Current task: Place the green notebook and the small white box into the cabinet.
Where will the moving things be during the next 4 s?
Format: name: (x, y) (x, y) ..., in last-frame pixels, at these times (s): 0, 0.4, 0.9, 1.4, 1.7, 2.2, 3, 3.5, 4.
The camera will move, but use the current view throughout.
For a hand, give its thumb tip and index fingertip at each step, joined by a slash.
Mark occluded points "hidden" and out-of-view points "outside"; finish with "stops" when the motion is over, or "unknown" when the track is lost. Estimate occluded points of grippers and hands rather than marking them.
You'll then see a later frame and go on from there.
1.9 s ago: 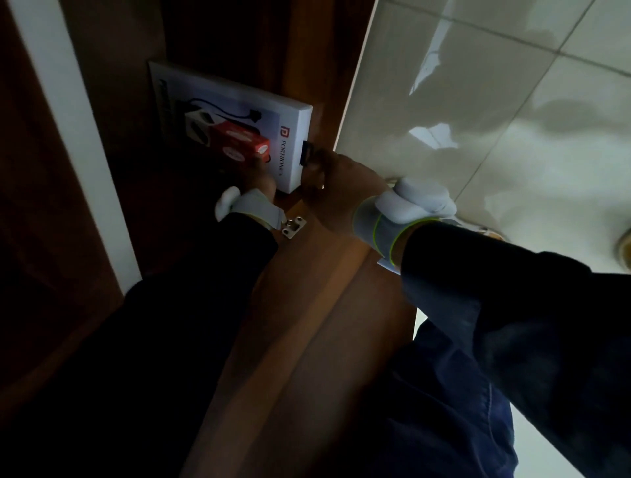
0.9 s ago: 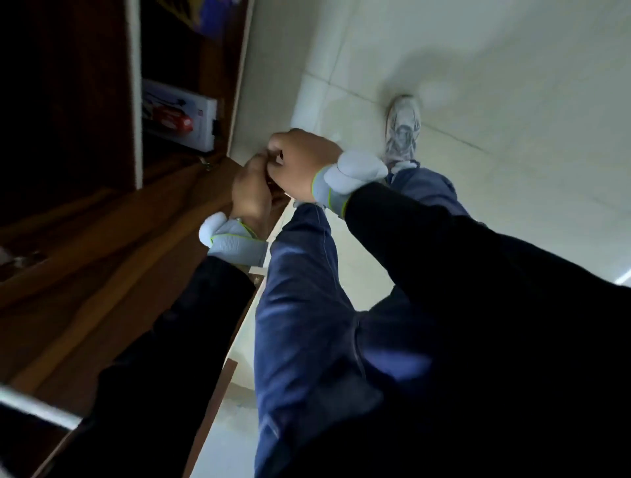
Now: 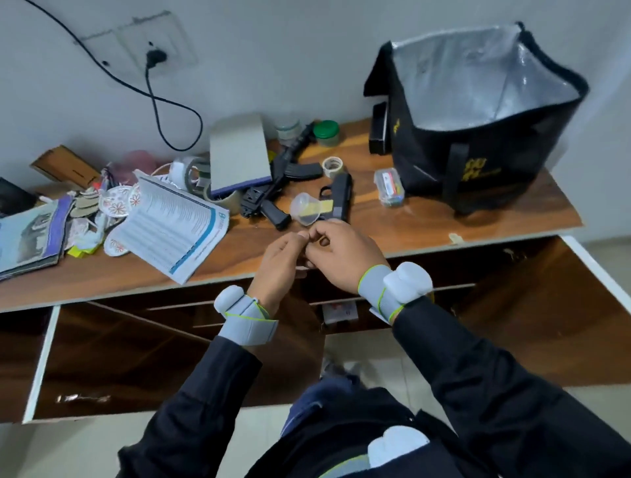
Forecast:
green slip pad notebook with grey back: (239, 154) (239, 154) (238, 152) (238, 119) (266, 127) (303, 148) (289, 145) (291, 163) (276, 158)
small white box with red logo: hidden hidden hidden hidden (193, 99) (193, 99) (225, 118) (242, 90) (308, 116)
left hand: (304, 234)/(316, 246) (266, 182)/(264, 181) (243, 173)/(215, 166) (223, 156)/(200, 140) (236, 158)/(224, 131) (255, 166)/(252, 150) (262, 149)/(231, 132) (281, 130)/(255, 108) (343, 152)/(326, 129)
right hand: (308, 246)/(311, 248) (267, 190)/(266, 186) (258, 169)/(263, 149) (270, 142)/(273, 103) (290, 139)/(286, 109) (316, 147)/(304, 138) (318, 146)/(312, 137) (329, 152)/(310, 148) (335, 146)/(359, 129)

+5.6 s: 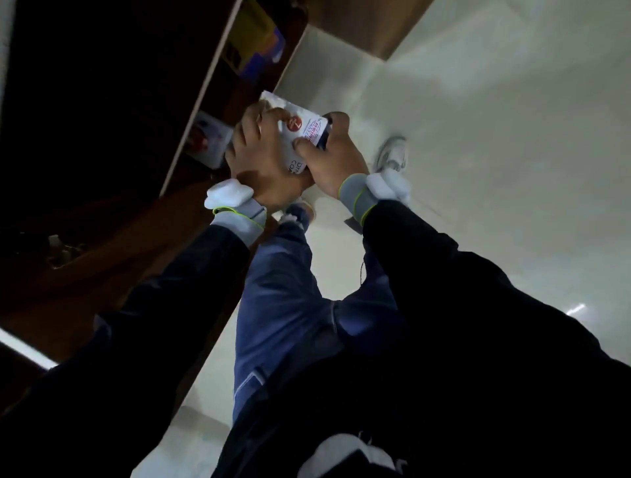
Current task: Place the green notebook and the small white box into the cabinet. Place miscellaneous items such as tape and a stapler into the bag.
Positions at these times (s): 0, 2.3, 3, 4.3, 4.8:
right hand: (298, 139)/(322, 124) (274, 112)/(274, 111) (279, 148)/(281, 154) outside outside

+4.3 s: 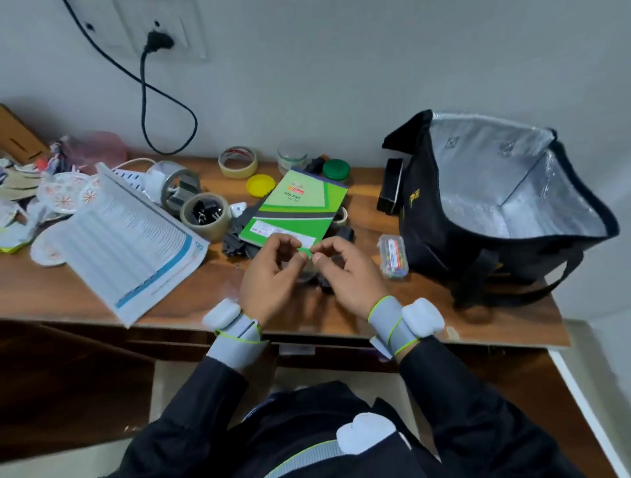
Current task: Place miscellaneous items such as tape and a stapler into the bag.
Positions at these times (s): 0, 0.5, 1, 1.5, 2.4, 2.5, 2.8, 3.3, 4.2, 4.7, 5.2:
green slip pad notebook with grey back: (294, 210) (294, 202) (297, 205) (267, 184) (109, 259) (109, 259) (116, 269) stops
small clear plastic cup: hidden (303, 268) (303, 268) (303, 268) (303, 268) (303, 268) (303, 268) (303, 268) (301, 262) (300, 261) (328, 248)
clear plastic box of colored pins: (392, 256) (392, 256) (392, 256) (392, 256) (392, 256) (392, 256) (392, 256) (392, 256) (392, 256) (383, 256) (374, 254)
left hand: (304, 250)/(299, 246) (292, 233)/(274, 217) (283, 218)/(259, 203) (249, 198)/(223, 188) (159, 272)/(131, 269) (172, 259)/(148, 255) (210, 219)/(204, 214) (296, 219)/(288, 208) (315, 256)/(306, 236) (316, 268)/(317, 236) (352, 244)/(341, 217)
right hand: (317, 253)/(313, 251) (312, 228)/(312, 220) (315, 221)/(325, 192) (291, 202)/(280, 177) (174, 253)/(159, 245) (183, 243)/(169, 235) (207, 219)/(195, 209) (305, 205)/(298, 197) (319, 241)/(313, 236) (377, 257)/(376, 235) (374, 260)/(372, 228)

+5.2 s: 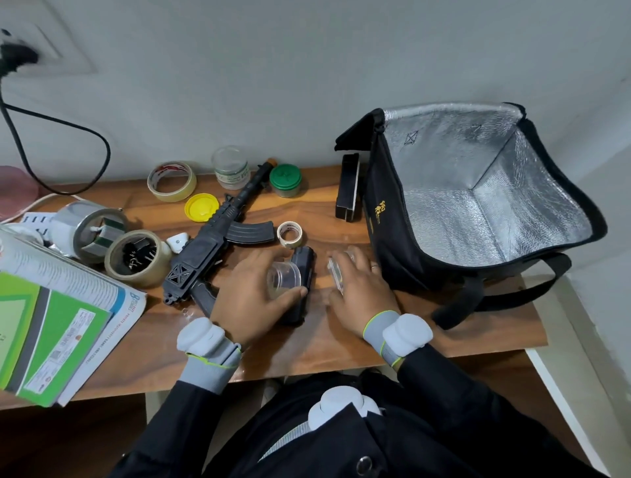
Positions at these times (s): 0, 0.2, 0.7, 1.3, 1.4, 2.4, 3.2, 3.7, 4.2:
small clear plastic cup: (283, 280) (282, 244) (454, 167) hidden hidden hidden hidden hidden hidden
clear plastic box of colored pins: (337, 273) (335, 246) (488, 179) hidden hidden (445, 234) stops
black and white board eraser: (348, 186) (348, 186) (348, 186) (348, 186) (348, 186) (338, 183) (369, 150) (446, 171) (437, 209)
left hand: (303, 284)/(289, 251) (309, 244)/(291, 217) (471, 179)/(465, 144) (382, 183)/(368, 154) (352, 199)/(337, 172) (326, 194)/(313, 173) (368, 185)/(356, 163) (422, 204)/(429, 189) (418, 226)/(411, 210)
right hand: (334, 289)/(328, 252) (328, 259)/(332, 214) (469, 192)/(493, 145) (444, 188)/(443, 159) (418, 185)/(415, 159) (355, 213)/(351, 198) (383, 167)/(398, 135) (451, 196)/(470, 163) (446, 231)/(458, 210)

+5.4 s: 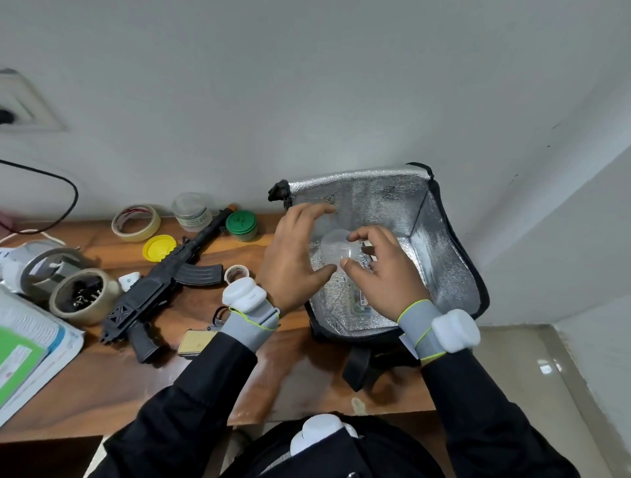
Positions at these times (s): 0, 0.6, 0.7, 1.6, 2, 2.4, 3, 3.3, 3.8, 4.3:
clear jar with green and white label: (192, 212) (192, 212) (192, 212) (192, 212) (192, 212) (190, 206) (168, 217) (159, 225) (128, 241) hidden
left hand: (335, 265)/(329, 212) (254, 270)/(242, 246) (242, 271)/(231, 249) (172, 265)/(171, 249) (184, 228)/(173, 192) (196, 207)/(182, 197) (154, 216)/(180, 215) (152, 228)/(156, 216) (135, 257)/(120, 221) (148, 228)/(136, 217)
right hand: (343, 259)/(347, 244) (270, 249)/(265, 238) (254, 250)/(249, 240) (180, 257)/(184, 251) (180, 241)/(189, 224) (200, 244)/(205, 226) (166, 224)/(175, 213) (160, 232)/(168, 219) (151, 251)/(154, 235) (167, 247)/(170, 237)

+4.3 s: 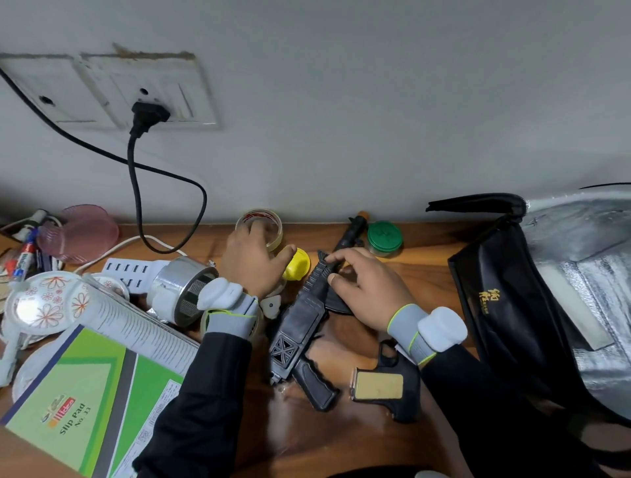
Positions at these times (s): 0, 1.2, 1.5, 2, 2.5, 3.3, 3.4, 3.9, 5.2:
cream masking tape roll: (259, 228) (447, 229) (588, 218) (564, 317) (564, 340) stops
small tape roll: (401, 307) (401, 307) (401, 307) (401, 307) (401, 307) (403, 295) (417, 290) (520, 272) outside
small jar with green lid: (384, 239) (384, 239) (384, 239) (384, 239) (384, 239) (390, 237) (392, 241) (478, 248) (603, 337)
left hand: (292, 247)/(270, 231) (438, 272)/(444, 255) (575, 276)/(588, 260) (405, 279)/(404, 252) (336, 313)/(331, 282) (398, 252)/(397, 220) (397, 254)/(397, 221) (501, 256)/(464, 215) (464, 365)/(437, 333)
right hand: (331, 276)/(327, 261) (450, 259)/(443, 253) (619, 275)/(601, 259) (592, 321)/(582, 300) (429, 290)/(422, 277) (401, 305)/(401, 279) (412, 299)/(415, 272) (505, 280)/(524, 234) (495, 363)/(477, 351)

